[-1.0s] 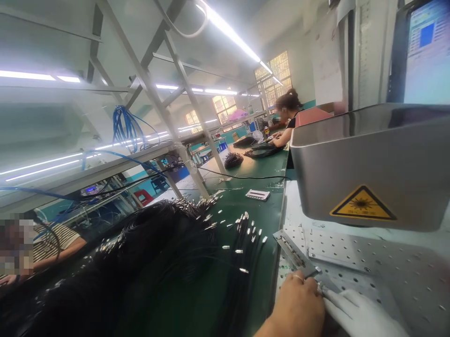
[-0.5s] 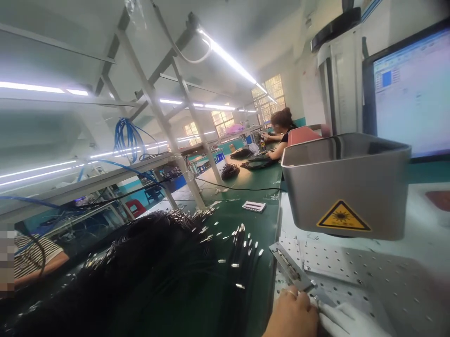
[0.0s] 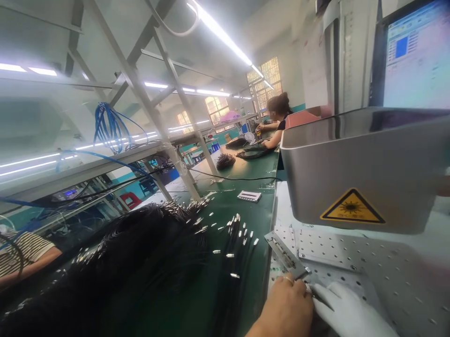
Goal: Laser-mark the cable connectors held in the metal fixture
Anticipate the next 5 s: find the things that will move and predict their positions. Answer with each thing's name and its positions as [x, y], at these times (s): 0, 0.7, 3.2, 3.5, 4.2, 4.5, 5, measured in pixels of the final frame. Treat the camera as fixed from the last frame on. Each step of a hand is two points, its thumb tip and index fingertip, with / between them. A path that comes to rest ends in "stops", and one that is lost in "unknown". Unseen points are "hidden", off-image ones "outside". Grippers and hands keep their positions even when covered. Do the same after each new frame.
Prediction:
bunch of black cables with silver connectors: hidden [303, 314] hidden [307, 304] [310, 315] stops
left hand: [307, 305]/[303, 302] [279, 298]/[292, 294] unknown

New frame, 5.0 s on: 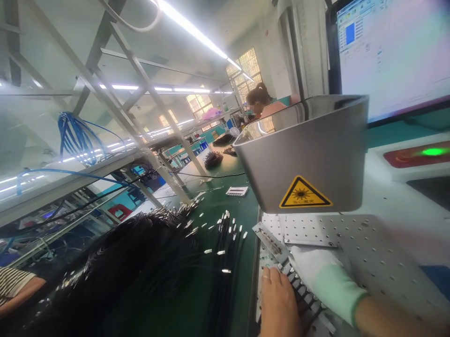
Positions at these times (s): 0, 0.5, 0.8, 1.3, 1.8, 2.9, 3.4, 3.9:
bunch of black cables with silver connectors: [300, 301] [292, 293] [292, 299] [302, 302] [302, 298] [293, 298] [293, 301] [302, 294]
left hand: [284, 303]/[284, 286] [263, 279]/[273, 279] [258, 281]/[268, 283] [292, 304]/[288, 289] [293, 307]/[290, 287] [271, 277]/[275, 273] [268, 267]/[274, 271] [305, 308]/[307, 309]

